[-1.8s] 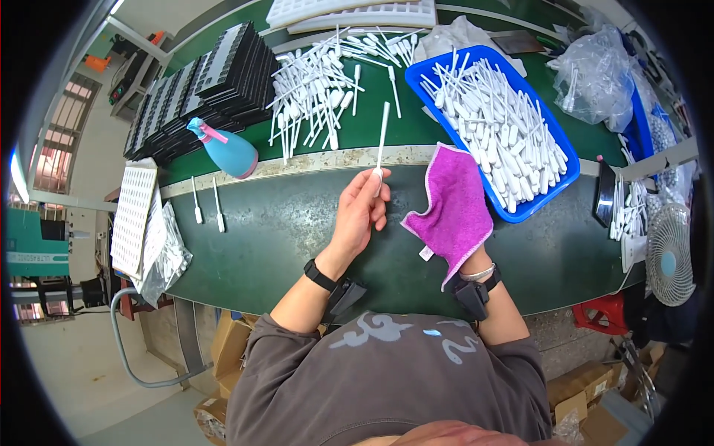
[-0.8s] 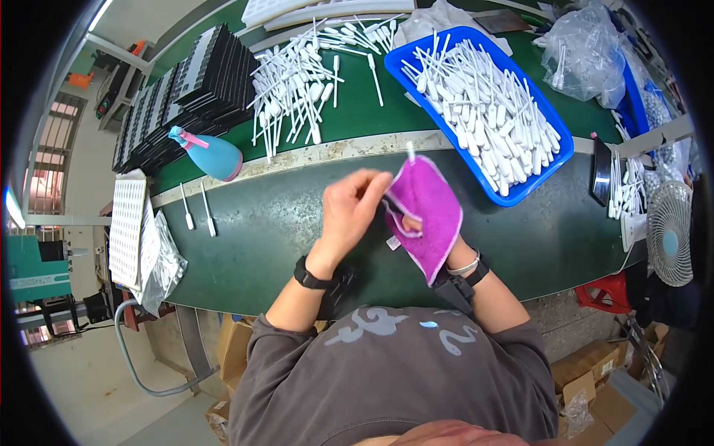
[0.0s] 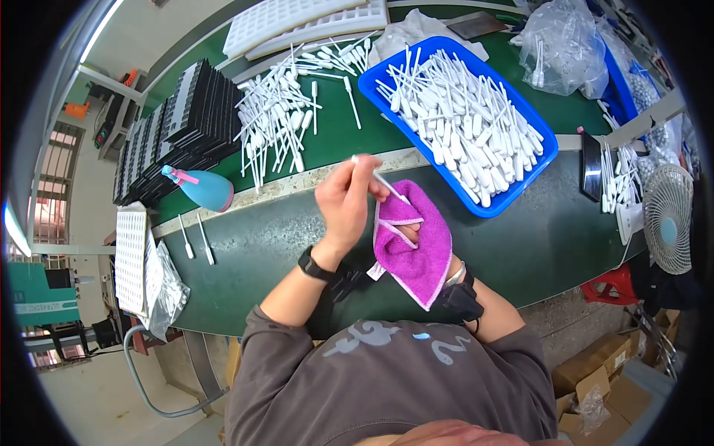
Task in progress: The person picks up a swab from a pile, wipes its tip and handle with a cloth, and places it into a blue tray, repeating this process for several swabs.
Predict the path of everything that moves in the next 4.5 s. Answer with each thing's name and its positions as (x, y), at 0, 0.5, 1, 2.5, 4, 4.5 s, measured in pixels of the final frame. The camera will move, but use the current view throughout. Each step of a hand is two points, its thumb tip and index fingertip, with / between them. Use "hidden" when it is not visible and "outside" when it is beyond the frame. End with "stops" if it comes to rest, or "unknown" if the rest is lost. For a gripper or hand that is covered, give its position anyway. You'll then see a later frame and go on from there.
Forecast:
purple cloth: (415, 243) (407, 240) (408, 241) (420, 227) (401, 245) (401, 243)
white plastic swab: (353, 101) (347, 103) (341, 105) (409, 212) (390, 92) hidden
left hand: (360, 156)/(373, 161) (366, 72)/(368, 72) (326, 114)/(327, 105) (402, 234)/(405, 257) (351, 68)/(366, 73) (321, 86)/(324, 84)
right hand: (416, 203)/(401, 201) (397, 198)/(402, 216) (399, 198)/(410, 223) (407, 213)/(396, 211) (391, 207)/(383, 226) (391, 203)/(396, 226)

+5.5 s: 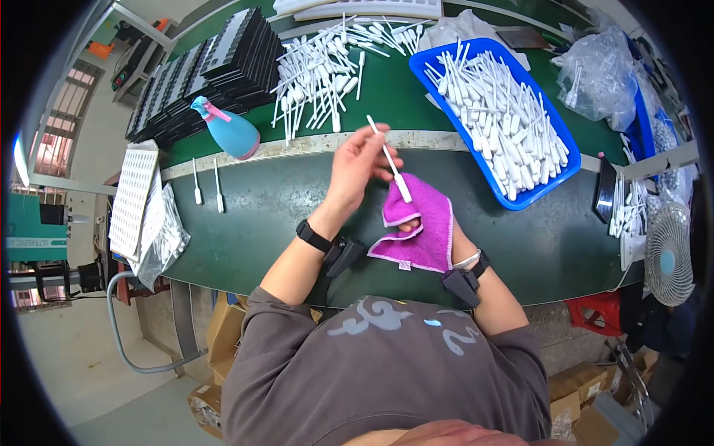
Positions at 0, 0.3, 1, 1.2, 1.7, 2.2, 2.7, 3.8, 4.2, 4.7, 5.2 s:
purple cloth: (418, 223) (422, 225) (431, 216) (431, 210) (448, 199) (466, 196) (436, 223) (403, 244) (408, 249) (424, 221) (441, 203)
white plastic swab: (388, 158) (384, 162) (369, 137) (368, 135) (441, 208) (448, 205) (429, 170) (347, 118) (466, 73) hidden hidden
left hand: (381, 138)/(390, 135) (387, 158)/(393, 159) (382, 160)/(391, 156) (381, 159)/(389, 157) (426, 224)/(428, 231) (425, 231)/(430, 231) (395, 202)/(400, 206) (312, 96)/(329, 102) (459, 48)/(462, 59) (398, 103)/(405, 114) (491, 312)/(508, 299)
right hand: (414, 190)/(398, 199) (411, 198)/(399, 194) (433, 178)/(420, 186) (411, 193)/(412, 181) (458, 169)/(449, 178) (488, 159)/(465, 173) (416, 208)/(422, 191) (394, 220)/(382, 217) (403, 224)/(387, 226) (435, 189)/(425, 193) (447, 195)/(434, 200)

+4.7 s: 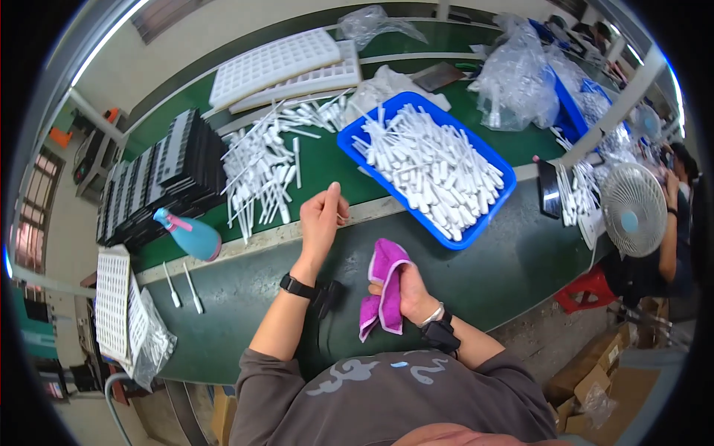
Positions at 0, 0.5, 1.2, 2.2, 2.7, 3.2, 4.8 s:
purple cloth: (386, 284) (397, 264) (411, 275) (389, 260) (373, 269) (395, 268) (358, 306)
white plastic swab: (280, 200) (280, 200) (280, 190) (296, 227) (338, 237) (391, 273) (296, 260)
left hand: (338, 185)/(347, 193) (462, 346)/(474, 330) (297, 205)/(285, 211) (301, 248)/(313, 246) (329, 258)/(347, 264) (385, 289)/(385, 298) (283, 245)/(299, 254)
right hand: (389, 253)/(380, 259) (400, 255)/(391, 263) (426, 236)/(413, 243) (421, 227)/(394, 222) (377, 249)/(354, 246) (408, 228)/(398, 237) (347, 293)/(337, 275)

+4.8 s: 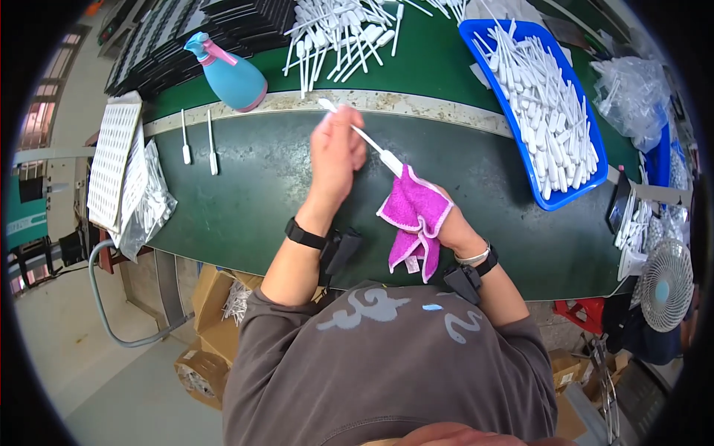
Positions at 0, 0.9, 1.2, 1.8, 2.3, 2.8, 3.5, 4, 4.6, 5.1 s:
purple cloth: (415, 217) (416, 220) (411, 212) (484, 218) (462, 207) (437, 215) (458, 211) (460, 208) (460, 194) (458, 179)
white plastic swab: (364, 136) (393, 157) (390, 154) (487, 81) hidden hidden hidden hidden hidden hidden
white plastic swab: hidden hidden hidden hidden hidden hidden (419, 56) (415, 63) (412, 110) (403, 109)
left hand: (353, 113)/(371, 130) (389, 132)/(399, 137) (390, 133)/(397, 139) (485, 50)/(483, 69) (450, 9)/outside (382, 35)/(361, 18) (389, 36)/(390, 34) (386, 48)/(391, 45) (397, 136)/(408, 133) (397, 137)/(410, 133)
right hand: (411, 197)/(400, 171) (413, 199)/(396, 184) (408, 195)/(394, 176) (487, 189)/(463, 210) (463, 178)/(447, 194) (433, 188)/(424, 193) (471, 179)/(449, 191) (475, 176)/(453, 185) (493, 163)/(467, 156) (491, 151)/(458, 141)

